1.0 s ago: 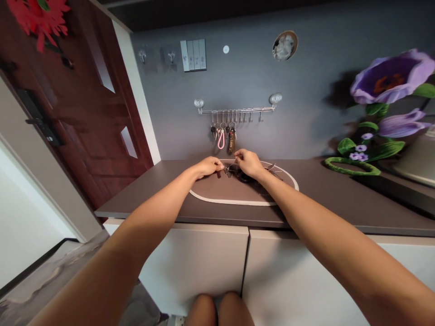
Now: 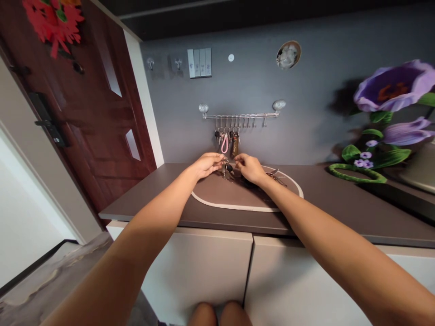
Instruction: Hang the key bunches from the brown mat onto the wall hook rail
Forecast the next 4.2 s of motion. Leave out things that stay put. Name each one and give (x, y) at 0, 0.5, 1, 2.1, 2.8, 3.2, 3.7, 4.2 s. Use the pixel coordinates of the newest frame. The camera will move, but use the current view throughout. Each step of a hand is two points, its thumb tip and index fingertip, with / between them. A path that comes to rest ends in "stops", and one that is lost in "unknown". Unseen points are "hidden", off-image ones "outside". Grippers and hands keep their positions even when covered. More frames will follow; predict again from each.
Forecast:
key bunch with round black head: (228, 169) (228, 166) (227, 165) (230, 160) (238, 154) (238, 161) (241, 151) (243, 135)
left hand: (224, 157)/(225, 158) (221, 151)/(224, 152) (219, 150)/(222, 150) (219, 151)/(219, 150) (229, 157)/(228, 160) (232, 158)/(229, 162) (231, 161)/(230, 163) (224, 164)/(226, 167)
right hand: (238, 163)/(234, 160) (234, 159)/(232, 158) (229, 163)/(226, 161) (235, 158)/(234, 159) (243, 152)/(243, 154) (243, 151)/(243, 154) (243, 139)/(243, 143) (246, 125)/(246, 128)

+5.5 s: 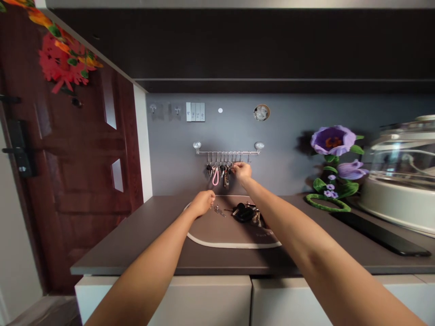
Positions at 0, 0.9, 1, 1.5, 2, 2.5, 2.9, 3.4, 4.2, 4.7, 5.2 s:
small silver key bunch: (218, 209) (218, 209) (218, 209) (218, 209) (219, 205) (219, 202) (221, 200) (226, 194) (234, 168) stops
left hand: (212, 199)/(216, 201) (217, 203)/(216, 205) (219, 204)/(215, 207) (216, 206)/(216, 209) (217, 197)/(216, 199) (218, 193)/(217, 195) (219, 193)/(219, 193) (220, 197)/(221, 199) (219, 203)/(221, 208) stops
right hand: (233, 166)/(233, 165) (227, 199)/(225, 197) (226, 201)/(223, 199) (225, 204)/(222, 204) (223, 203)/(221, 202) (222, 197)/(221, 197) (222, 194)/(223, 196) (228, 189)/(230, 191) (236, 162)/(235, 163) (235, 164)/(234, 163) (235, 167)/(235, 167)

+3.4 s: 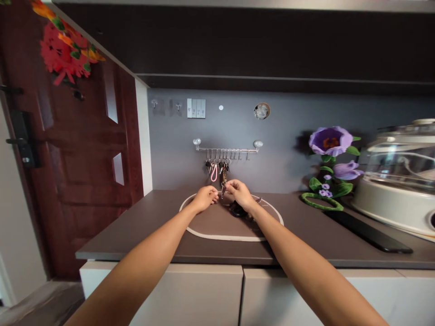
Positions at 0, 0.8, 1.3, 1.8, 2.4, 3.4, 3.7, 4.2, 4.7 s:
small silver key bunch: (224, 189) (233, 165) stops
left hand: (217, 193)/(218, 195) (217, 198)/(218, 203) (217, 198)/(217, 203) (217, 197)/(218, 202) (216, 198)/(218, 202) (220, 200)/(222, 198) (225, 201)/(228, 199) (232, 198)/(232, 200) (226, 198)/(227, 199)
right hand: (226, 185)/(227, 187) (234, 159)/(234, 160) (234, 161)/(233, 160) (234, 164)/(233, 164) (234, 164)/(233, 164) (237, 173)/(236, 171) (241, 184)/(239, 182) (248, 193)/(247, 192) (253, 209)/(253, 206)

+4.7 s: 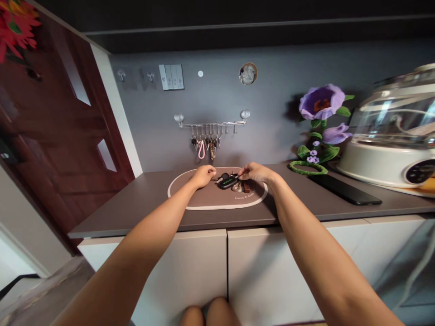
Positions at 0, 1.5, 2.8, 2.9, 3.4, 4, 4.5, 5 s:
key bunch with black fob and braided cord: (228, 181) (228, 178) (226, 172) (223, 173) (221, 172) (213, 170) stops
key bunch with brown leather strap: (243, 186) (242, 182) (237, 172) (235, 172) (231, 171) (233, 167) stops
left hand: (215, 173)/(216, 173) (216, 174)/(219, 174) (221, 161)/(224, 160) (222, 160)/(224, 160) (219, 158)/(221, 160) (211, 152)/(212, 154) (210, 150)/(209, 155) (212, 153)/(211, 156)
right hand: (240, 180)/(240, 177) (237, 171)/(238, 166) (232, 159)/(232, 157) (229, 160)/(229, 158) (227, 160)/(228, 157) (234, 155)/(234, 151) stops

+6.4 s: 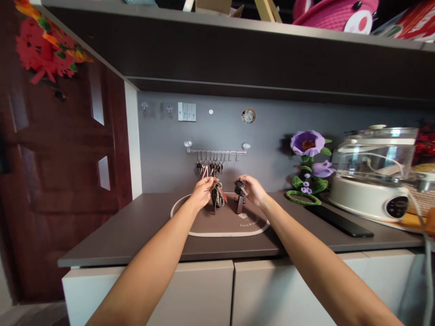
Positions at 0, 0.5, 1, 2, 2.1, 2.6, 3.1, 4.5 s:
key bunch with black fob and braided cord: (217, 196) (218, 195) (217, 195) (218, 194) (218, 193) (218, 194) (217, 195) (234, 174)
key bunch with brown leather strap: (241, 194) (235, 181) (229, 170) (227, 172) (226, 173) stops
left hand: (216, 178)/(216, 180) (216, 178)/(215, 180) (215, 178)/(215, 181) (215, 177)/(215, 180) (215, 177)/(214, 180) (213, 178)/(214, 179) (215, 179)/(214, 179) (218, 185)/(217, 191)
right hand: (242, 178)/(241, 179) (235, 167)/(235, 169) (227, 157)/(229, 159) (228, 162)/(232, 159) (228, 163)/(232, 160) (222, 176)/(221, 178) (219, 182)/(218, 183) (237, 160)/(237, 164)

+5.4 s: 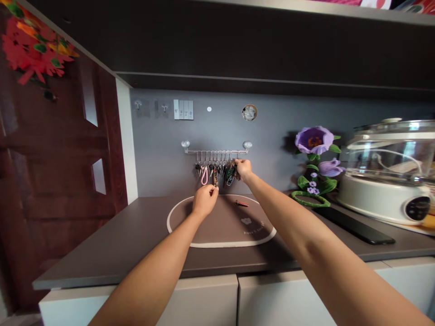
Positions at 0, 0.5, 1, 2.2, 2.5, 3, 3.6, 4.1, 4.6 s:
small reddish key bunch: (241, 204) (241, 204) (241, 204) (232, 203) (232, 200) (229, 197) (230, 200) stops
left hand: (218, 188)/(218, 195) (218, 190)/(219, 196) (221, 195)/(221, 199) (226, 202)/(227, 202) (228, 201)/(229, 200) (226, 197)/(227, 199) (224, 192)/(226, 195) stops
right hand: (234, 158)/(236, 163) (234, 162)/(234, 165) (239, 173)/(242, 167) (236, 198)/(234, 201) (233, 196)/(231, 199) (231, 193)/(228, 193) (232, 192)/(231, 195) stops

